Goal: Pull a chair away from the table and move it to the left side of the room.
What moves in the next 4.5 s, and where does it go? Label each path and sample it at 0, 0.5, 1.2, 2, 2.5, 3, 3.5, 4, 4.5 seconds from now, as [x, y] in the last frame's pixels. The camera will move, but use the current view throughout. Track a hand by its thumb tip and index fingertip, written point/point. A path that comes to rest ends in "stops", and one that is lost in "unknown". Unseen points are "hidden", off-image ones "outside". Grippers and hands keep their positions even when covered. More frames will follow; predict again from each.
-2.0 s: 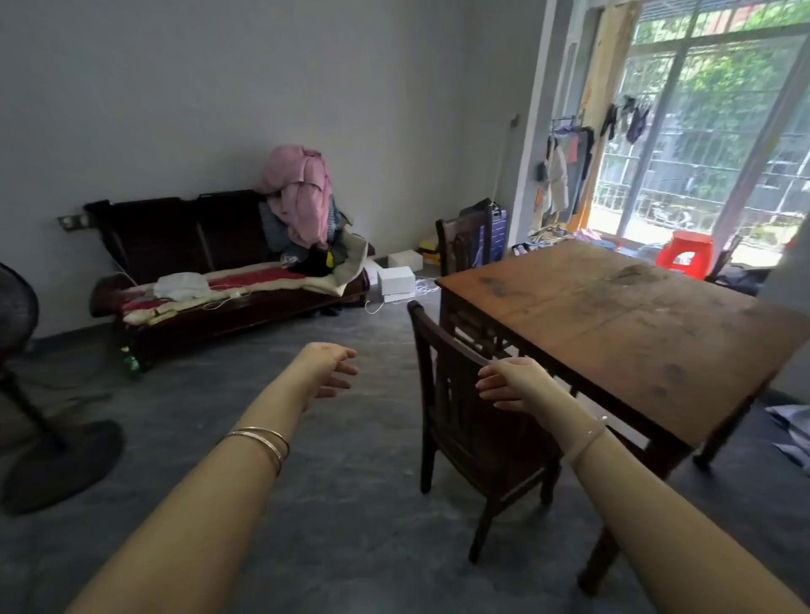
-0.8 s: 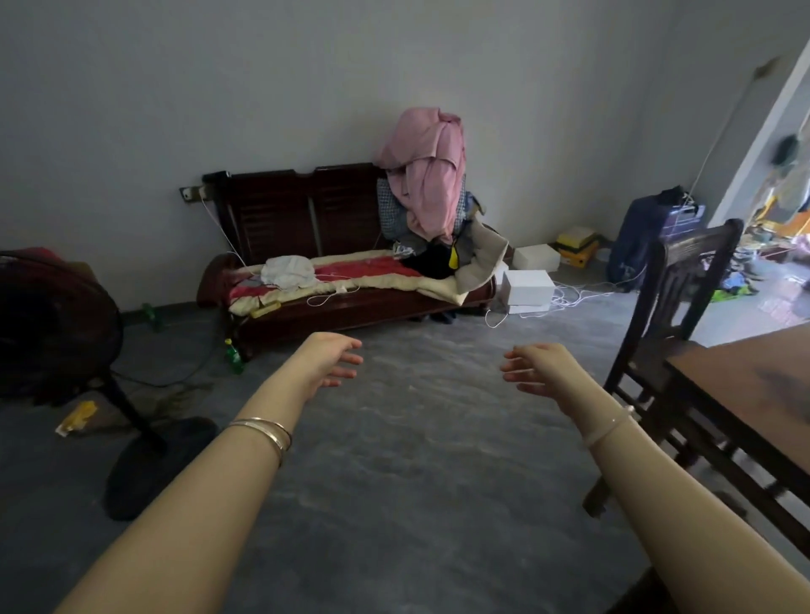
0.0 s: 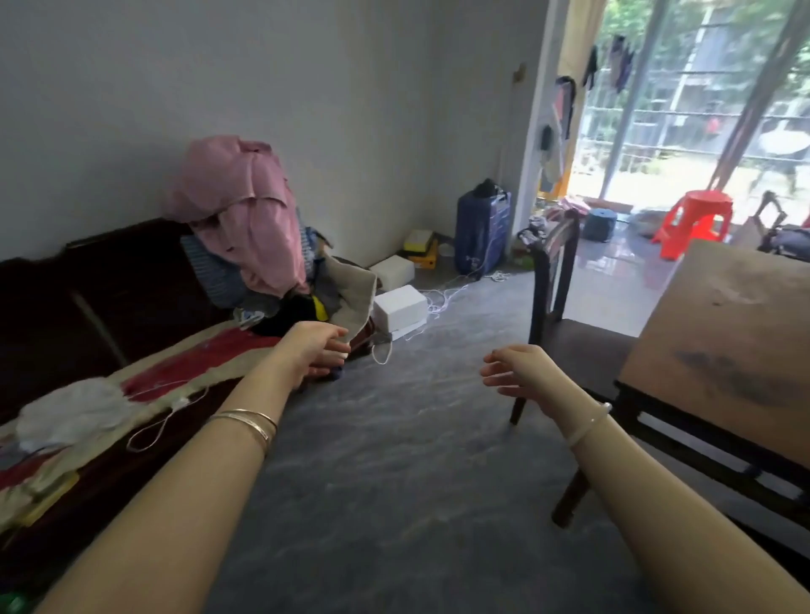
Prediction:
dark wooden chair: [572, 344] [572, 344] [572, 344] [572, 344] [559, 310] [559, 331] [552, 319] [516, 299] [482, 288]
left hand: [337, 330]/[350, 333] [407, 264]/[417, 268] [478, 206]/[483, 215] [537, 203]/[539, 211] [565, 222]/[557, 225] [560, 238]/[554, 237] [550, 235]/[547, 235] [516, 224]/[514, 225] [480, 216]/[480, 217]
right hand: [493, 354]/[485, 362] [525, 289]/[517, 295] [553, 253]/[544, 256] [567, 269]/[562, 271] [553, 300]/[554, 304] [537, 305]/[538, 301] [531, 292]/[530, 288] [495, 277]/[494, 271] [455, 275]/[453, 271]

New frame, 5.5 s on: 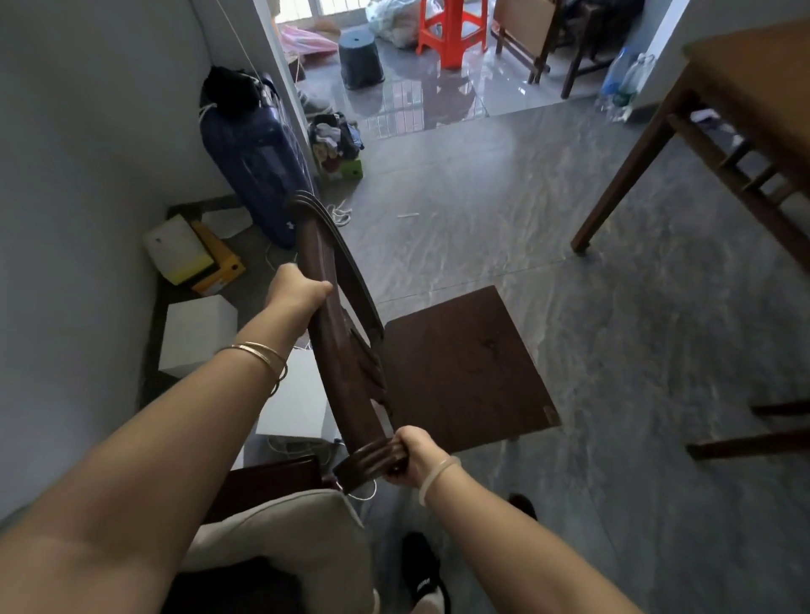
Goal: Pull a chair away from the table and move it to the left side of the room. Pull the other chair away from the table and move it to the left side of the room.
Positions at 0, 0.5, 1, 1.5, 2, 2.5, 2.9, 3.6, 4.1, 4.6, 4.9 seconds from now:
dark wooden chair: [418, 377] [395, 387] [396, 383] [498, 410] stops
left hand: [331, 283]/[309, 277] [282, 306]/[261, 297] [289, 285]/[254, 267] [558, 247]/[547, 233] outside unknown
right hand: [393, 445]/[387, 448] [357, 460]/[348, 462] [402, 418]/[400, 425] [733, 349]/[722, 352] outside unknown

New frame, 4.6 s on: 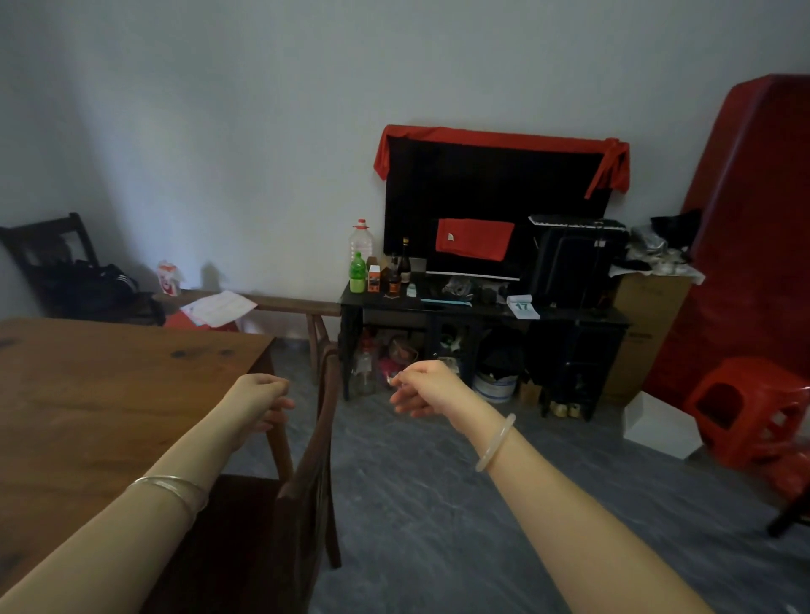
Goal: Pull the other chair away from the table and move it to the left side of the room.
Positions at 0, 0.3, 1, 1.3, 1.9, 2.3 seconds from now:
dark wooden chair: [259, 544] [259, 544] [259, 544] [259, 544] [259, 544] [276, 546]
left hand: [288, 378]/[290, 382] [305, 337]/[305, 343] [228, 362]/[235, 366] [230, 390]/[229, 402] [274, 465]/[265, 496] [289, 516]/[288, 553]
right hand: [400, 371]/[391, 384] [391, 332]/[384, 342] [314, 328]/[313, 331] [302, 348]/[303, 352] [316, 379]/[317, 386] [315, 386]/[323, 397]

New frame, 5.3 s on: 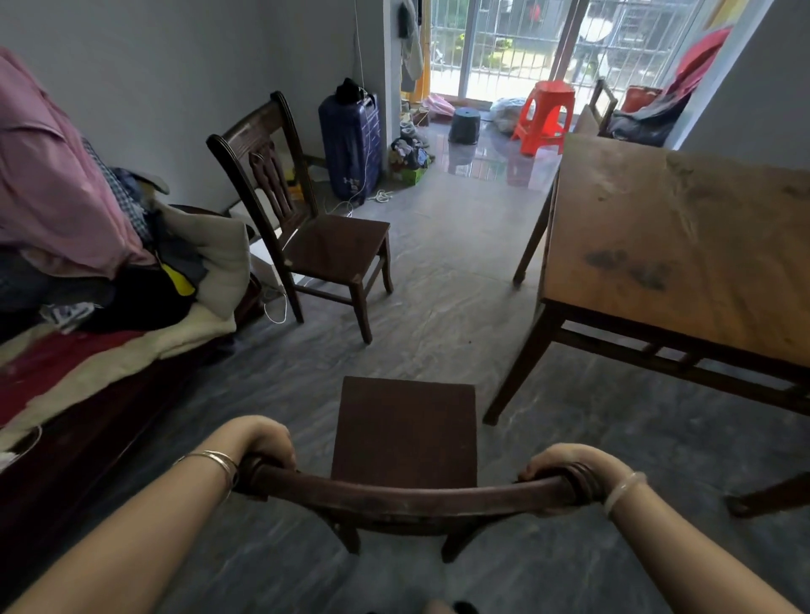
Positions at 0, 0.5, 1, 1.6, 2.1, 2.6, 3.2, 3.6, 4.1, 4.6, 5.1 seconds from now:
dark wooden chair: [405, 462] [372, 416] [357, 366] [317, 336] [307, 327] [298, 322] [262, 310] [241, 300] [218, 288] stops
right hand: [526, 480]/[521, 488] [465, 426]/[464, 433] [425, 369]/[422, 378] [342, 353]/[341, 363] [323, 344]/[321, 358] [303, 342]/[304, 352] [223, 320]/[208, 320] unknown

